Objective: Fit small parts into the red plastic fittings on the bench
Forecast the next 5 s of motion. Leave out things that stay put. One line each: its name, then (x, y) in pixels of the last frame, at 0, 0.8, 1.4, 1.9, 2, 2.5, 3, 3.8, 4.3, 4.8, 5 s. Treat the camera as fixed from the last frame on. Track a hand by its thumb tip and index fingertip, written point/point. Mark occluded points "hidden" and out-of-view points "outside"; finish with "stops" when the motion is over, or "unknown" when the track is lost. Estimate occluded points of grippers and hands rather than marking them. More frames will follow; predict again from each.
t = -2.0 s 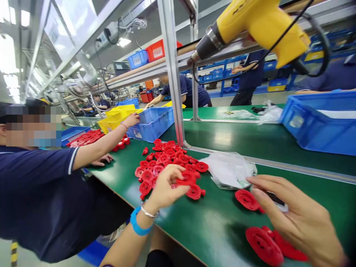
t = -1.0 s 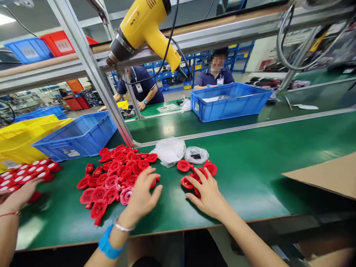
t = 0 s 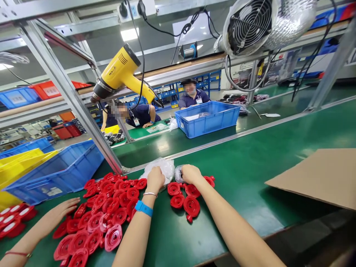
red plastic fitting: (177, 201) (177, 201) (177, 201) (177, 201) (177, 201) hidden hidden hidden (178, 200) (158, 195) (157, 194)
left hand: (165, 172)/(162, 172) (152, 195)/(150, 194) (150, 199)/(150, 200) (148, 203)/(151, 205) (148, 204)/(151, 205) (150, 200)/(152, 203) (150, 199)/(151, 201) (152, 197)/(153, 201) (177, 208)/(178, 205) (158, 204)/(156, 193) (158, 205)/(152, 188)
right hand: (181, 175)/(183, 172) (176, 169)/(175, 171) (156, 196)/(153, 197) (154, 202)/(149, 201) (154, 202)/(148, 201) (156, 200)/(149, 198) (154, 197)/(147, 196) (155, 195)/(151, 196) (173, 172)/(172, 174) (161, 192)/(158, 196) (160, 191)/(157, 194)

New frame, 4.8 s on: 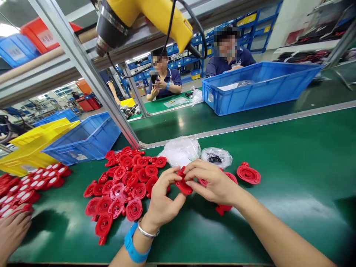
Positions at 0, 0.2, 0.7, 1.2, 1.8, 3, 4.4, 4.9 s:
left hand: (183, 192)/(182, 180) (183, 193)/(178, 174) (182, 195)/(180, 178) (183, 193)/(174, 176) (185, 192)/(177, 175) (186, 160)/(182, 156) (184, 182)/(184, 182) (184, 187)/(181, 187)
right hand: (189, 181)/(187, 185) (189, 180)/(185, 183) (187, 183)/(182, 185) (191, 185)/(178, 182) (190, 185)/(182, 188) (208, 159)/(212, 158) (190, 182)/(186, 183) (190, 186)/(185, 187)

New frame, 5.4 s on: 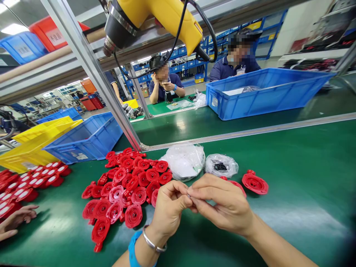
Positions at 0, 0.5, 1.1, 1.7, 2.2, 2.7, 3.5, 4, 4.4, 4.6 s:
red plastic fitting: (211, 190) (211, 190) (211, 190) (211, 190) (211, 190) (211, 190) (205, 187) (193, 189) (194, 192) (193, 193)
small black pin: (189, 195) (190, 193) (196, 195) (195, 195) (195, 194) (195, 193) hidden hidden hidden hidden
left hand: (194, 200)/(186, 197) (194, 197)/(187, 196) (198, 195)/(195, 198) (196, 193)/(193, 197) (196, 192)/(193, 197) (196, 191)/(192, 196) (207, 196)/(207, 191) (199, 203)/(186, 179) (197, 208)/(186, 182) (197, 208)/(185, 183)
right hand: (195, 197)/(187, 197) (196, 193)/(191, 195) (198, 196)/(196, 197) (197, 197)/(196, 198) (199, 193)/(196, 197) (197, 195)/(196, 194) (207, 173)/(207, 175) (200, 186)/(198, 190) (200, 189)/(197, 192) (198, 190)/(196, 192)

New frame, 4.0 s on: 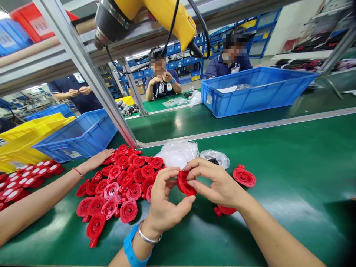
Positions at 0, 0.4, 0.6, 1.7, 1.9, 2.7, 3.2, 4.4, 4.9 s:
red plastic fitting: (186, 183) (186, 184) (185, 185) (188, 183) (189, 183) (196, 182) (196, 183) (186, 178) (176, 181)
left hand: (191, 196)/(179, 174) (189, 201)/(179, 177) (189, 201)/(178, 177) (190, 200)/(177, 174) (189, 199)/(177, 174) (187, 197)/(176, 172) (188, 198)/(177, 173) (177, 187)/(170, 169) (179, 184)/(172, 168)
right hand: (192, 180)/(190, 184) (192, 183)/(189, 185) (191, 184)/(188, 186) (197, 188)/(189, 184) (198, 191)/(189, 189) (187, 181)/(190, 180) (187, 182)/(190, 182) (191, 184)/(183, 189) (187, 183)/(182, 184)

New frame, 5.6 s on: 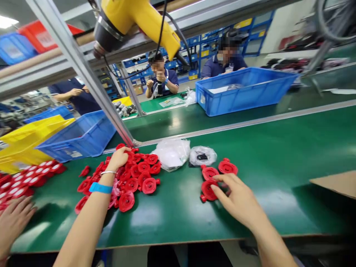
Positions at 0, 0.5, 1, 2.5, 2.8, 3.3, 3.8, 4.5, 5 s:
red plastic fitting: (210, 191) (191, 195) (179, 197) (165, 177) (163, 176) (162, 178) (163, 179) (163, 178) (167, 180)
red plastic fitting: (210, 174) (198, 175) (183, 179) (181, 173) stops
left hand: (133, 149)/(131, 149) (173, 159)/(174, 155) (179, 160)/(176, 157) (181, 194)/(172, 169) (184, 197)/(171, 168) (186, 198)/(172, 169) (187, 198)/(175, 171) (186, 201)/(173, 176) (186, 197)/(173, 173)
right hand: (215, 184)/(213, 180) (197, 190)/(198, 177) (182, 199)/(181, 178) (184, 177)/(181, 177) (180, 181)/(178, 182) (179, 181)/(176, 184) (178, 181)/(174, 184) (181, 186)/(172, 186) (205, 156)/(203, 161)

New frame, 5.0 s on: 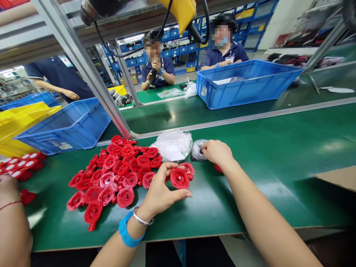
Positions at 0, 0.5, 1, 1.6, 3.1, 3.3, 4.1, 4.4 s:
red plastic fitting: (179, 178) (179, 179) (179, 182) (178, 182) (174, 177) (175, 178) (179, 188) (143, 197)
left hand: (193, 194)/(177, 168) (192, 196)/(177, 168) (194, 203)/(180, 169) (195, 205)/(179, 168) (191, 198)/(174, 169) (192, 202)/(176, 172) (187, 206)/(174, 179) (147, 205)/(143, 187)
right hand: (207, 150)/(205, 154) (204, 152)/(203, 155) (185, 179)/(184, 181) (185, 181)/(183, 182) (188, 182)/(177, 179) (187, 184)/(180, 186) (201, 159)/(192, 159) (194, 165)/(189, 169)

